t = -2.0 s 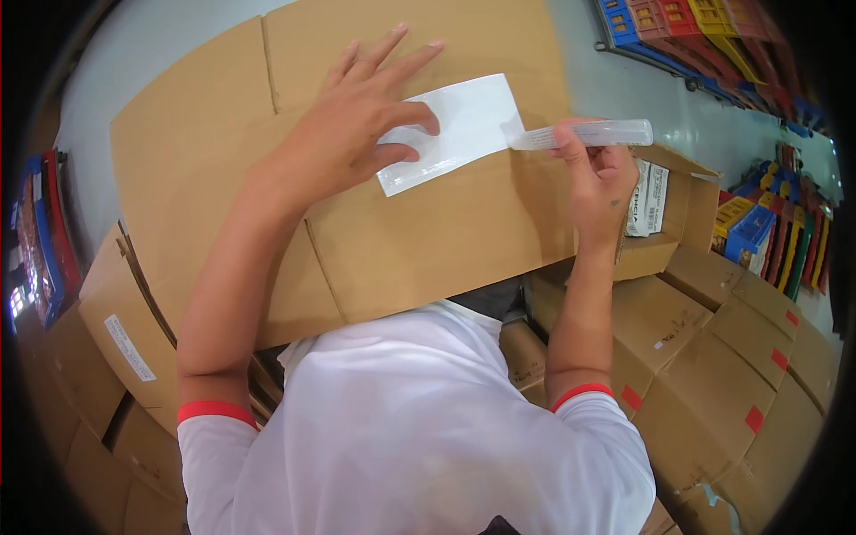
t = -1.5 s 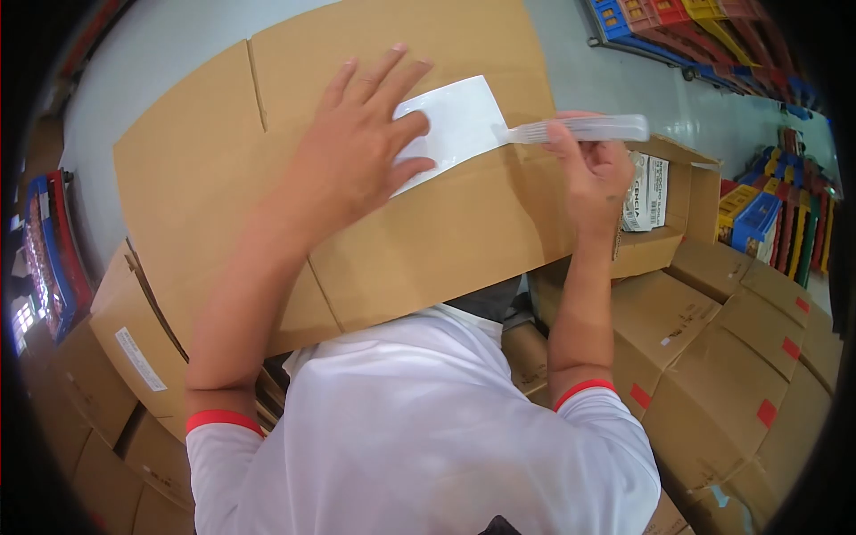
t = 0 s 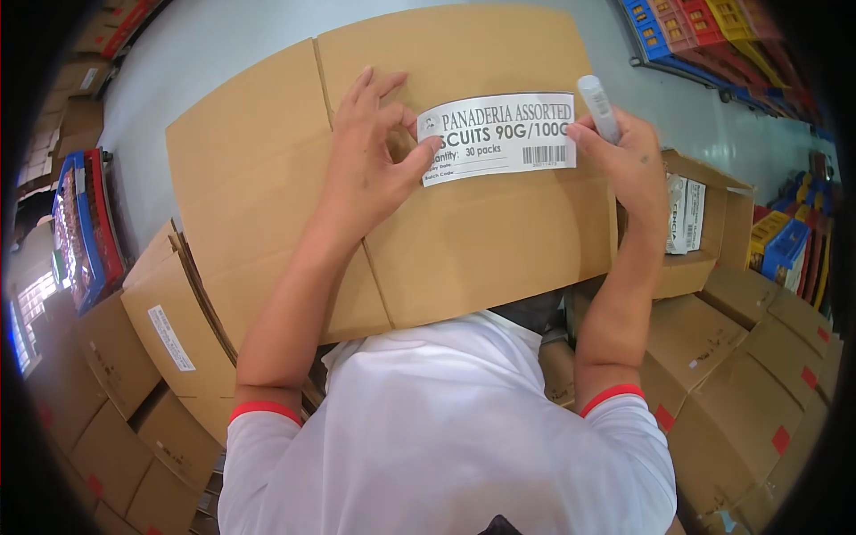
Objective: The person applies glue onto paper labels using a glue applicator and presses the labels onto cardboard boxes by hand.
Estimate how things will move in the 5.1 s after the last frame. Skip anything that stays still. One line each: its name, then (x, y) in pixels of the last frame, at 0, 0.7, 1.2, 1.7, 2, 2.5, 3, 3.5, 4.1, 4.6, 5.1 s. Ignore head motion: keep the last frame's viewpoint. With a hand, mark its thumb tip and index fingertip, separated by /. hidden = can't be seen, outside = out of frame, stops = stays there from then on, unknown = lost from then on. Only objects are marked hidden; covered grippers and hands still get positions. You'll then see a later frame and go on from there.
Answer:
clear glue applicator tube: (599, 111) (574, 113) (558, 119) (405, 131) (589, 145) (614, 155) (625, 159) (604, 153) (573, 111) (608, 122) (708, 194)
white paper biscuit label: (498, 136) (495, 143) (493, 141) (493, 141) (493, 141) (493, 141) (493, 141) (488, 142) (179, 208) (170, 341) (162, 338)
flattened cardboard box: (391, 177) (391, 177) (391, 177) (391, 177) (391, 177) (391, 177) (391, 177) (382, 175) (205, 249) (202, 362) (181, 352)
left hand: (431, 140)/(412, 135) (432, 143)/(420, 122) (425, 162)/(431, 113) (385, 135)/(389, 89) (422, 174)/(428, 125) (495, 181)/(485, 103) (541, 241)/(556, 174) (186, 240)/(180, 230) (169, 401)/(173, 397) (226, 440)/(232, 454) (178, 147)/(148, 119)
right hand: (573, 125)/(579, 129) (561, 127)/(571, 117) (560, 132)/(565, 106) (416, 159)/(412, 124) (589, 131)/(598, 110) (631, 135)/(622, 113) (645, 145)/(638, 119) (613, 133)/(618, 108) (578, 80)/(563, 43) (610, 75)/(587, 53) (694, 184)/(700, 191)

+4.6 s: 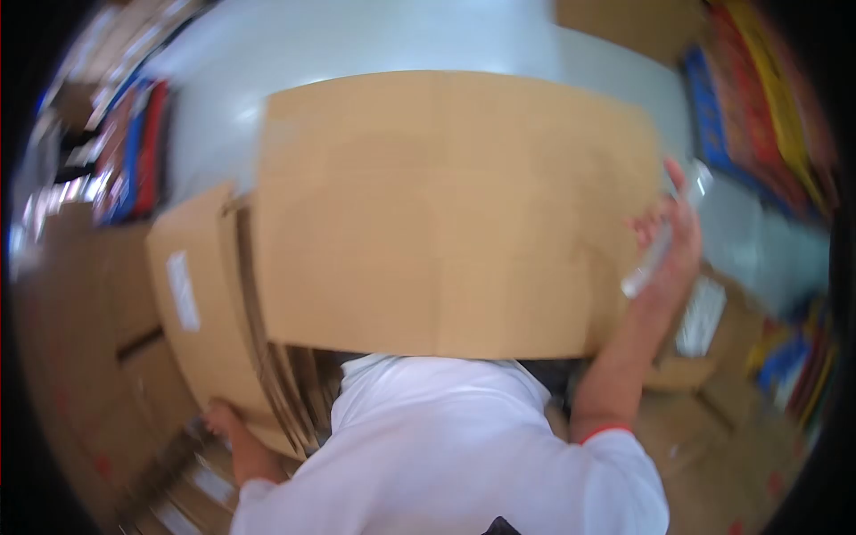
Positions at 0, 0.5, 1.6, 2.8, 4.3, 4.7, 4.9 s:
clear glue applicator tube: (666, 233) (727, 306) (727, 327) (627, 193) (583, 199) (561, 177) (622, 190)
white paper biscuit label: hidden hidden (722, 274) (553, 218) stops
left hand: (206, 402)/(207, 416) (283, 121)/(263, 80) (508, 215)/(548, 164) (540, 306)/(565, 271) (562, 317)/(570, 271) (568, 315)/(575, 268) (568, 311)/(582, 258)
right hand: (681, 197)/(666, 166) (717, 295)/(721, 301) (719, 299)/(729, 301) (632, 188)/(619, 169) (552, 202)/(560, 185) (535, 187)/(542, 175) (599, 191)/(601, 185)

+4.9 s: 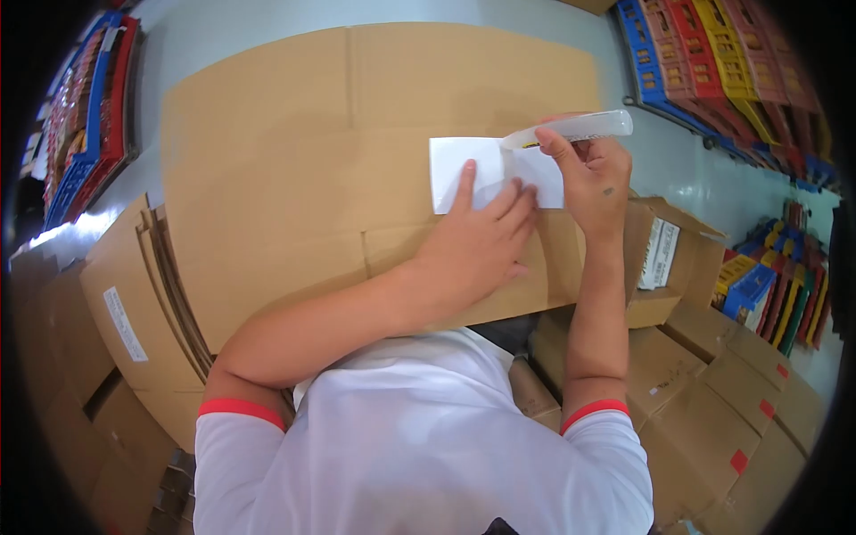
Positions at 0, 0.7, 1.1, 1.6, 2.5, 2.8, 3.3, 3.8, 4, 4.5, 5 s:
clear glue applicator tube: (567, 130) (617, 155) (616, 207) (535, 199) (623, 208) (620, 215) (628, 203) (575, 167) (638, 175) (594, 162) (588, 160)
white paper biscuit label: (496, 174) (496, 174) (496, 174) (496, 174) (496, 174) (499, 173) (439, 80) (415, 68) (491, 137) (505, 168) (503, 169)
left hand: (521, 266)/(529, 208) (520, 261)/(538, 206) (495, 223)/(503, 194) (460, 177)/(474, 164) (465, 184)/(480, 165) (486, 194)/(492, 165) (492, 111)/(475, 69) (394, 52)/(393, 20) (399, 88)/(400, 81) (457, 158)/(441, 149) (451, 161)/(443, 140)
right hand: (541, 133)/(542, 126) (595, 150)/(599, 144) (591, 206)/(595, 202) (496, 206)/(502, 191) (602, 203)/(605, 198) (605, 210)/(610, 205) (595, 198)/(594, 183) (534, 135)/(524, 146) (588, 158)/(587, 166) (572, 170)/(576, 169) (568, 167)/(573, 165)

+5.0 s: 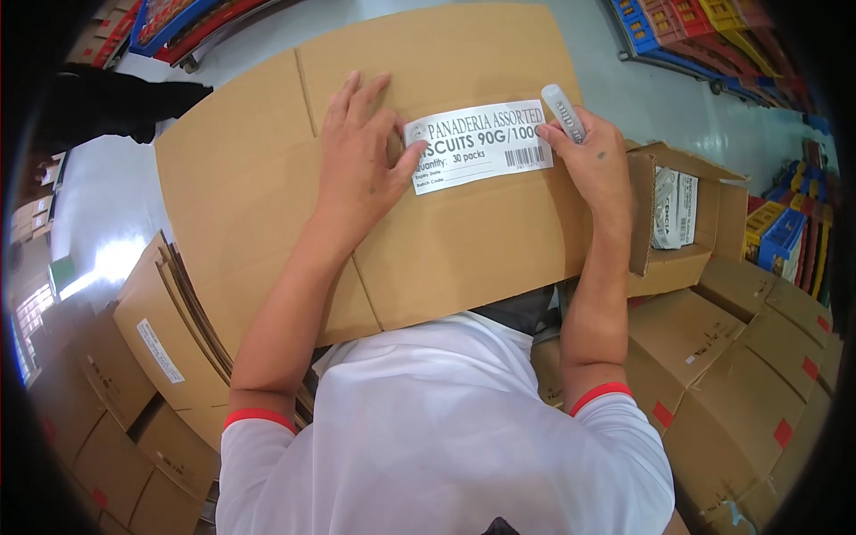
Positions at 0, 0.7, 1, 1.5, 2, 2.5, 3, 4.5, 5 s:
clear glue applicator tube: (564, 115) (498, 125) (399, 143) (569, 161) (603, 161) (605, 164) (616, 158) (711, 189) (652, 193)
white paper biscuit label: (479, 143) (477, 145) (477, 145) (477, 145) (477, 145) (477, 145) (463, 146) (160, 361) (160, 361)
flattened cardboard box: (372, 181) (372, 181) (372, 181) (372, 181) (372, 181) (372, 181) (332, 195) (165, 379) (165, 379)
left hand: (415, 146)/(401, 128) (386, 155)/(368, 99) (356, 150)/(356, 98) (399, 255)/(419, 203) (541, 170)/(538, 96) (489, 288)/(504, 217) (174, 256)/(169, 247) (301, 35)/(287, 38) (334, 42)/(310, 69)
right hand: (543, 127)/(551, 124) (494, 135)/(499, 107) (402, 150)/(406, 135) (572, 134)/(576, 115) (621, 137)/(614, 121) (624, 142)/(621, 124) (635, 138)/(634, 117) (693, 177)/(695, 173) (640, 197)/(656, 193)

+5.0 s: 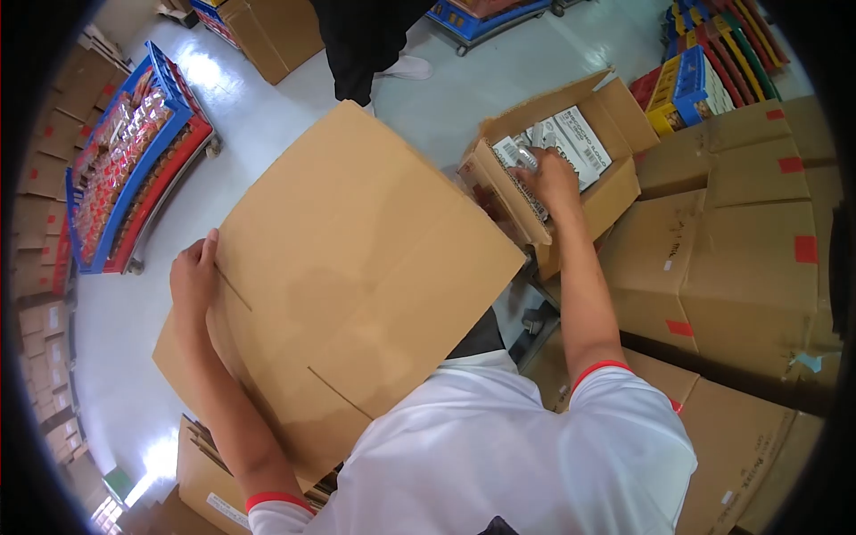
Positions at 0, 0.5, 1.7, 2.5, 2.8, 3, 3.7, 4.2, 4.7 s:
clear glue applicator tube: (526, 159) (524, 158) (396, 213) (307, 191) (336, 159) (403, 112) (319, 175) (314, 173) (317, 279)
white paper biscuit label: hidden hidden (323, 262) (322, 262) (327, 257) (337, 245) (328, 258) (340, 249) (340, 249)
left hand: (212, 230)/(212, 253) (214, 240)/(212, 244) (273, 289)/(279, 273) (281, 277)/(285, 269) (288, 278)/(291, 269) (295, 273)/(296, 266) (290, 287)/(282, 267) unknown
right hand: (516, 171)/(531, 155) (509, 176)/(525, 166) (422, 167)/(380, 188) (298, 191)/(301, 181) (333, 155)/(328, 151) (412, 102)/(391, 97) (311, 173)/(304, 171) (308, 170)/(301, 169) (314, 301)/(303, 293)

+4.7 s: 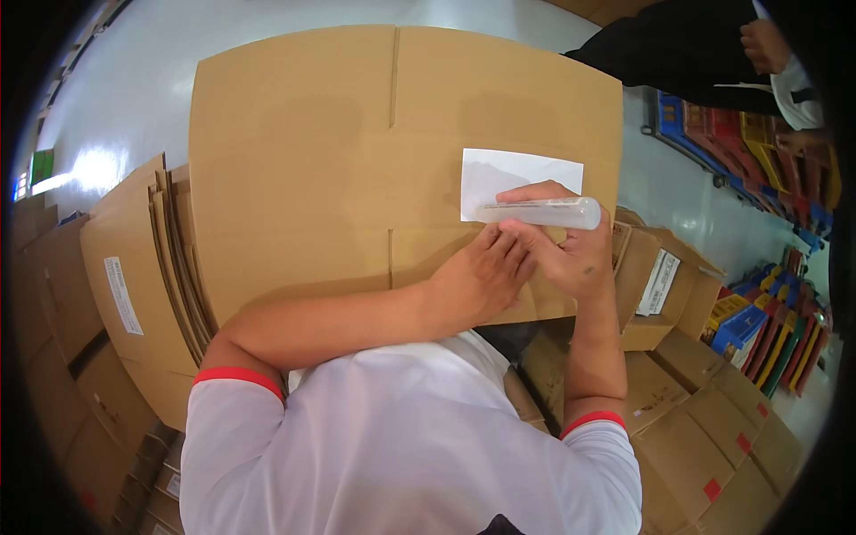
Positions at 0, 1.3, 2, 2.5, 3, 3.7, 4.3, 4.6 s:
clear glue applicator tube: (538, 213) (529, 144) (649, 184) (625, 212) (616, 222) (593, 218) (643, 243) (645, 258)
left hand: (511, 301)/(524, 252) (537, 278)/(533, 235) (532, 274)/(556, 217) (519, 256)/(538, 203) (493, 185)/(512, 174) (490, 191)/(505, 181) (501, 199)/(513, 186) (530, 218)/(548, 185)
right hand: (506, 220)/(509, 204) (499, 150)/(506, 139) (639, 174)/(638, 168) (605, 209)/(610, 203) (587, 218)/(590, 211) (571, 214)/(575, 208) (628, 233)/(629, 225) (623, 245)/(633, 234)

